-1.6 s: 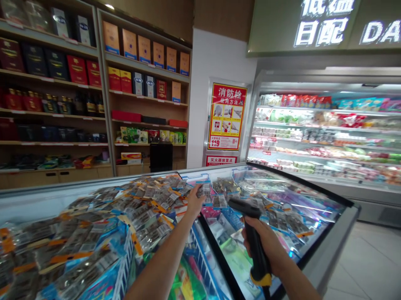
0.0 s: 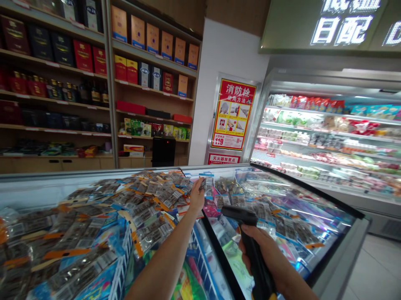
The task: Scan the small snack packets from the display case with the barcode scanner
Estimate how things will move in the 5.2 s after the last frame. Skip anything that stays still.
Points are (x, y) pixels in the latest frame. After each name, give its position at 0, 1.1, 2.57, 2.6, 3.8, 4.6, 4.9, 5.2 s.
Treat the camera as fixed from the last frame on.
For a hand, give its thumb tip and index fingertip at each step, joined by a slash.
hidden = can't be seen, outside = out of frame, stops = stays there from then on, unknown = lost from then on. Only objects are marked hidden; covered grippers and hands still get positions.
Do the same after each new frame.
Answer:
black and yellow barcode scanner: (249, 246) (259, 241) (255, 238) (257, 236) (279, 222) (269, 229) (252, 214) (231, 220)
small blue-edged snack packet: (206, 186) (219, 201) (206, 189) (206, 188) hidden hidden hidden hidden
small orange-edged snack packet: hidden hidden hidden hidden hidden (204, 198) (204, 189) (196, 180)
left hand: (202, 191)/(205, 178) (216, 206)/(216, 206) (207, 186)/(206, 186) (207, 186)/(206, 187) (208, 192)/(208, 187) (206, 205)/(205, 198) (207, 190)/(202, 189) (197, 179)/(195, 178)
right hand: (241, 224)/(240, 235) (250, 221)/(246, 228) (248, 218)/(246, 228) (249, 217)/(248, 226) (268, 207)/(271, 219) (259, 212)/(262, 225) (245, 199)/(244, 208) (224, 206)/(224, 216)

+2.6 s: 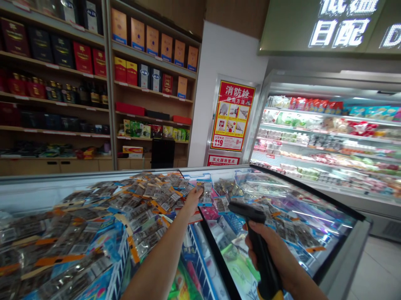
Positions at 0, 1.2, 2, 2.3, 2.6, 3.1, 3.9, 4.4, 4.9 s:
black and yellow barcode scanner: (257, 241) (279, 225) (269, 233) (252, 218) (230, 224) (226, 229) (263, 212) (268, 213) (257, 214)
small orange-edged snack packet: hidden hidden (202, 200) (203, 192) (195, 182) (195, 183) (216, 197) (231, 202) (232, 202)
left hand: (205, 188)/(205, 189) (207, 194)/(207, 190) (205, 207)/(204, 201) (206, 193)/(201, 192) (196, 181)/(194, 180) (199, 181)/(197, 181) (218, 197)/(212, 188) (224, 199)/(223, 190) (209, 198)/(206, 196)
right hand: (249, 220)/(247, 230) (268, 210)/(271, 222) (259, 216)/(262, 229) (244, 202)/(243, 211) (223, 209)/(222, 219) (220, 214)/(219, 224) (256, 199)/(258, 206) (263, 203)/(262, 205) (252, 203)/(250, 212)

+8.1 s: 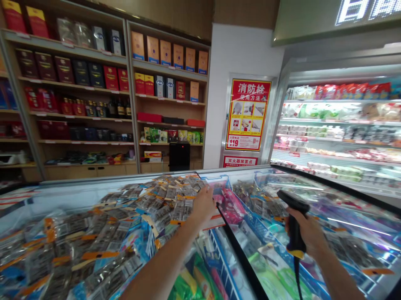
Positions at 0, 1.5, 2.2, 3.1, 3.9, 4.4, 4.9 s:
black and yellow barcode scanner: hidden (267, 234) (268, 232) (320, 223) (294, 217) (279, 220) (284, 224)
small orange-edged snack packet: hidden (222, 187) (222, 186) (245, 204) hidden hidden hidden
left hand: (211, 198)/(210, 189) (220, 183)/(219, 182) (220, 183)/(219, 181) (245, 202)/(243, 194) (228, 199)/(224, 189) (220, 207)/(214, 203) (220, 206)/(216, 202)

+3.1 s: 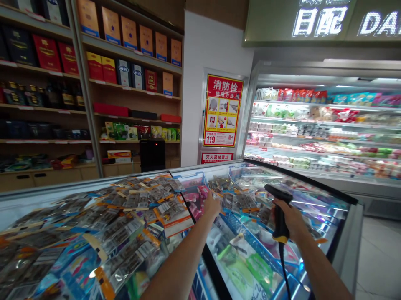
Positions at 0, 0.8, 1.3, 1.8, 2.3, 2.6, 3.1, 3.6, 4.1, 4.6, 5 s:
black and yellow barcode scanner: (279, 212) (258, 210) (245, 215) (249, 218) (240, 222) (245, 221) (245, 219) (244, 222) (235, 230) (243, 224) (267, 212)
small orange-edged snack packet: hidden hidden (186, 205) (189, 207) (197, 194) (194, 208) (204, 203) (208, 208) (190, 189) (188, 188) (204, 195)
left hand: (217, 199)/(215, 191) (199, 198)/(195, 189) (190, 209)/(185, 205) (190, 208)/(187, 203) (199, 191)/(200, 188) (194, 201)/(199, 202) (201, 201)/(208, 202) (208, 211)/(203, 193) (190, 186)/(188, 180) (188, 186)/(187, 179) (203, 192)/(201, 181)
right hand: (271, 198)/(274, 206) (251, 197)/(253, 207) (236, 201)/(239, 211) (240, 204)/(243, 215) (232, 209)/(233, 222) (237, 207)/(237, 218) (237, 208)/(237, 217) (237, 208)/(235, 215) (228, 212)/(226, 223) (235, 208)/(234, 218) (259, 199)/(262, 209)

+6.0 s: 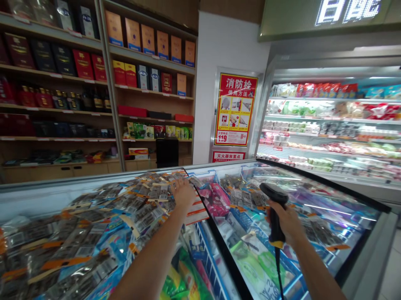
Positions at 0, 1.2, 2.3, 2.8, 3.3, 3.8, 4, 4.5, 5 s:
black and yellow barcode scanner: (275, 213) (251, 219) (247, 226) (239, 233) (240, 232) (273, 214) (281, 214) stops
small orange-edged snack packet: hidden (193, 190) (199, 191) (196, 183) (196, 183) (210, 188) (228, 192) (239, 197) (246, 196)
left hand: (191, 188)/(187, 181) (192, 195)/(190, 183) (202, 190)/(200, 188) (194, 177)/(195, 177) (194, 177)/(195, 177) (208, 179)/(208, 183) (223, 184)/(226, 184) (234, 191)/(231, 185) (240, 191)/(234, 183)
right hand: (267, 201)/(269, 211) (241, 208)/(245, 219) (239, 211)/(238, 222) (231, 215)/(229, 223) (234, 213)/(230, 220) (265, 200)/(266, 208) (273, 199)/(276, 207) (275, 202)/(279, 210) (278, 201)/(277, 206)

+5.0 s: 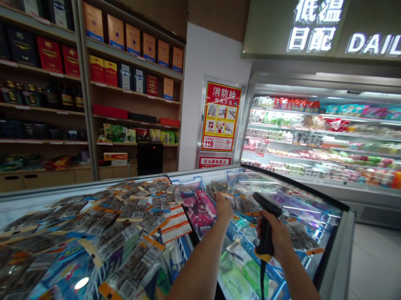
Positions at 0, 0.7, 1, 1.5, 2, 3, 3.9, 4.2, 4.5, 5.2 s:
black and yellow barcode scanner: (266, 224) (245, 227) (239, 227) (231, 232) (223, 244) (221, 249) (261, 224) (266, 226) (262, 226) (243, 231)
small orange-edged snack packet: hidden hidden (177, 201) (183, 206) (182, 192) (181, 189) (209, 201) (218, 204) (227, 208) hidden
left hand: (225, 199)/(219, 191) (183, 206)/(184, 207) (180, 205)/(175, 200) (185, 205)/(181, 198) (180, 188)/(178, 190) (176, 186)/(175, 188) unknown
right hand: (261, 210)/(260, 215) (239, 211)/(239, 225) (232, 212)/(234, 226) (225, 216)/(225, 229) (217, 223)/(214, 232) (214, 228)/(211, 240) (255, 208)/(258, 216) (261, 211)/(263, 219) (255, 212)/(257, 222) (237, 217)/(238, 229)

